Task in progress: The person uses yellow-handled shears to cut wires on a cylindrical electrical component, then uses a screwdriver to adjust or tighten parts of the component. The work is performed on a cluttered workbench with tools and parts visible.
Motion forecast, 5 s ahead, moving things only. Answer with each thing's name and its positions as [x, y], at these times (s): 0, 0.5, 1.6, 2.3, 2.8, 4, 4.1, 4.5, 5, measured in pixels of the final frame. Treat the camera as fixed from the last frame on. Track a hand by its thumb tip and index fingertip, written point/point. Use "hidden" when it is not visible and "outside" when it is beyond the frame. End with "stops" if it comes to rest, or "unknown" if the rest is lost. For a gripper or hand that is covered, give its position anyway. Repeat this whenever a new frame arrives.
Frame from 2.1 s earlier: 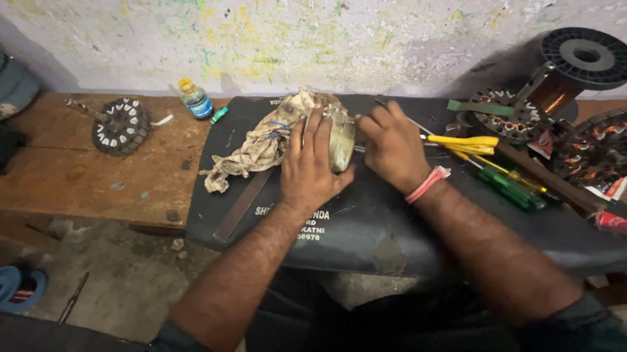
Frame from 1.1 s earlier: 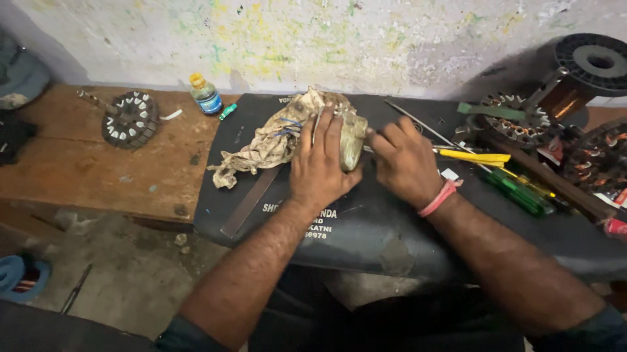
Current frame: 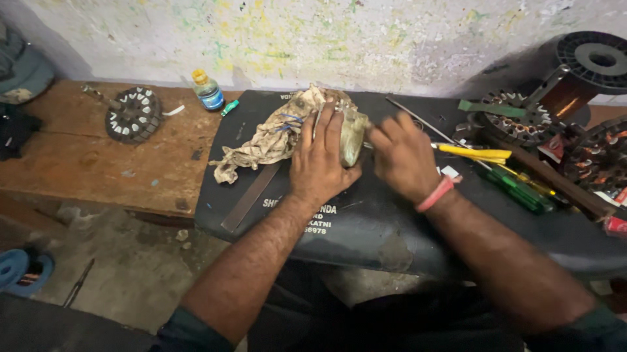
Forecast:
yellow-handled scissors: [452, 150] [453, 156] [454, 150] [455, 141] [451, 149] [453, 148] [453, 148] [440, 160] [462, 149]
left hand: [358, 166]/[341, 113] [359, 164]/[340, 111] [358, 166]/[340, 112] [359, 167]/[341, 113] [358, 165]/[340, 112] [357, 163]/[340, 111] [360, 160]/[340, 110] [357, 155]/[338, 108] [373, 154]/[365, 117]
right hand: [380, 151]/[369, 135] [377, 153]/[365, 134] [379, 151]/[367, 131] [381, 145]/[370, 129] [379, 149]/[369, 134] [376, 153]/[368, 139] [376, 153]/[367, 140] [366, 171]/[360, 160] [389, 143]/[402, 132]

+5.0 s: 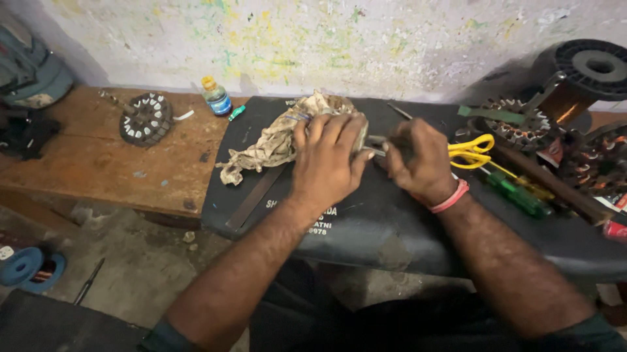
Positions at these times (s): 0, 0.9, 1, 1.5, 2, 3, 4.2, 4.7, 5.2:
yellow-handled scissors: [458, 151] [463, 166] [462, 161] [443, 116] [447, 140] [443, 140] [438, 151] [437, 151] [434, 161]
left hand: [369, 155]/[361, 119] [283, 171]/[273, 146] [299, 175]/[288, 148] [363, 166]/[328, 117] stops
right hand: [386, 144]/[398, 133] [395, 134]/[392, 126] [395, 135]/[386, 123] [372, 116]/[372, 112] [370, 135]/[367, 129] [377, 125]/[370, 119] [367, 147]/[358, 130] [364, 151]/[357, 139] [361, 155]/[354, 141]

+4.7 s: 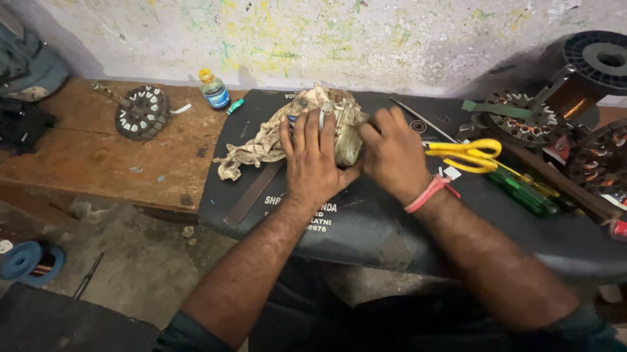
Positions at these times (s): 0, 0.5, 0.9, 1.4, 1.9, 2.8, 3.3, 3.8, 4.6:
right hand: [367, 149]/[360, 137] [364, 153]/[357, 139] [360, 161]/[356, 145] [361, 157]/[356, 142] [364, 151]/[358, 133] [361, 147]/[356, 134] [364, 143]/[359, 132] [365, 148]/[361, 135] [367, 162]/[357, 148]

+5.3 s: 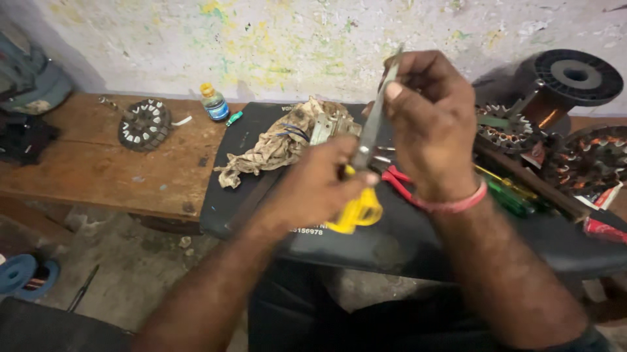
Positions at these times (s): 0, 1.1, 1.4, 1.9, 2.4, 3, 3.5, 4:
yellow-handled scissors: [362, 161] [312, 62] [313, 54] [319, 63] [351, 56] [362, 51] [363, 52] [363, 65]
cylindrical metal motor: [333, 132] [333, 132] [333, 132] [344, 139] [342, 143] [338, 147] stops
left hand: [371, 176]/[368, 154] [352, 101]/[351, 98] [339, 101]/[339, 101] [341, 110]/[342, 103] [349, 110]/[346, 102] [354, 106]/[348, 98] [355, 106]/[348, 99] [355, 120]/[351, 111]
right hand: [393, 97]/[395, 83] [351, 118]/[350, 115] [346, 169]/[358, 107] [334, 179]/[352, 118] stops

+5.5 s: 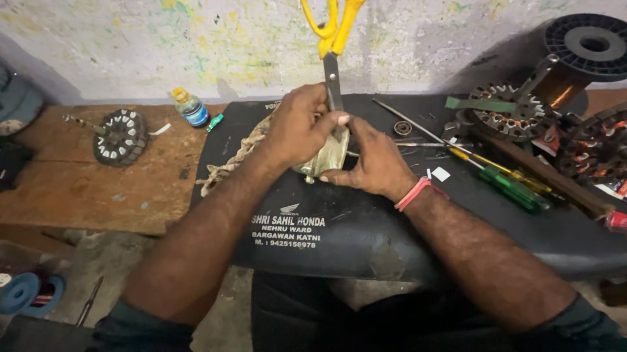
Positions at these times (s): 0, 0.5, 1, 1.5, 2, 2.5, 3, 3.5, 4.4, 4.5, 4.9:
yellow-handled scissors: [331, 63] [342, 84] [376, 149] [373, 155] stops
green sandpaper strip: [480, 105] [480, 105] [449, 93] [397, 91] [329, 135] [331, 129] [335, 135] hidden hidden hidden hidden
left hand: [343, 124]/[332, 116] [341, 132]/[336, 118] [391, 179]/[389, 188] [329, 113]/[324, 98] [331, 108]/[322, 108] [325, 107]/[322, 109] [325, 106]/[319, 108] [325, 106]/[318, 108] [321, 103]/[318, 103] stops
right hand: [323, 180]/[339, 117] [324, 179]/[336, 116] [450, 106]/[453, 99] [404, 101]/[396, 94] [334, 138]/[343, 136] [335, 115]/[346, 118] [336, 109]/[340, 111] [335, 104]/[339, 105] [338, 109]/[336, 109] [337, 103]/[337, 103] [343, 112]/[346, 112]

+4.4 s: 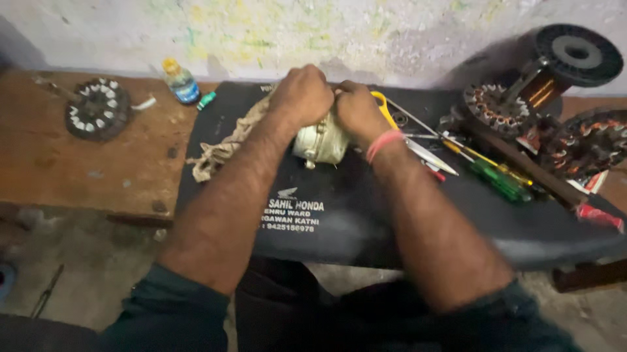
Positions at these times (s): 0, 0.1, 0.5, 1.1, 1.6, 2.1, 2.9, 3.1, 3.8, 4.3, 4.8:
green sandpaper strip: hidden hidden hidden [325, 170] [387, 122] [341, 133] [340, 121] [338, 136] [337, 116] [354, 121] hidden
right hand: [342, 98]/[338, 98] [339, 92]/[339, 92] [345, 101]/[348, 102] [338, 168]/[355, 128] [376, 138]/[382, 113] [345, 148]/[352, 140] [339, 102]/[345, 98] [339, 126]/[350, 112] [341, 100]/[343, 101] [370, 116]/[374, 110] [410, 157]/[417, 150]

